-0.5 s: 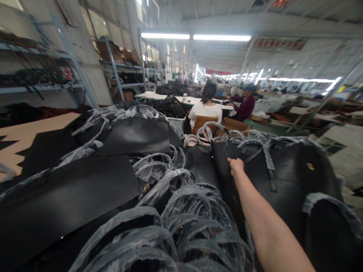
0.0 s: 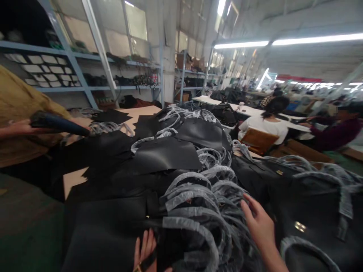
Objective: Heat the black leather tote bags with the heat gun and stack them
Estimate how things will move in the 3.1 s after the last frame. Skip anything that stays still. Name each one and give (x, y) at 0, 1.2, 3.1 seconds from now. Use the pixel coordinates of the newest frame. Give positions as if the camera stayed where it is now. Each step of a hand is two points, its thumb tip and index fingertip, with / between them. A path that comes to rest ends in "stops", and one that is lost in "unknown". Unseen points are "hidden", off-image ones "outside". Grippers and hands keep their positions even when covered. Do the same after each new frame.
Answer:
black leather tote bag: (113, 230) (88, 271) (144, 170)
left hand: (166, 263)/(162, 237) outside/(149, 271) outside
right hand: (243, 204)/(244, 198) (131, 249)/(136, 207) (147, 164)/(156, 153)

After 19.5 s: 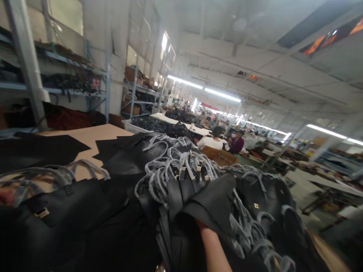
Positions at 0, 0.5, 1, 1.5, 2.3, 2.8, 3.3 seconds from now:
stack of black leather tote bags: hidden (201, 225) (209, 224) (200, 203) (205, 210) (209, 206) (209, 196)

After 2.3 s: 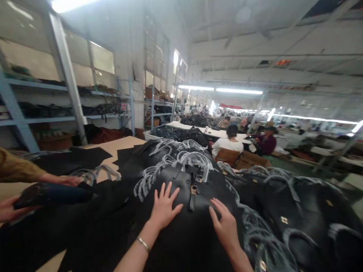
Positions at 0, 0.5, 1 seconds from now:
stack of black leather tote bags: (184, 208) (189, 204) (189, 193)
left hand: (180, 204)/(180, 189) (184, 198)/(185, 189) (189, 206)/(186, 193)
right hand: (212, 208)/(210, 201) outside/(193, 238) (178, 251)/(186, 222)

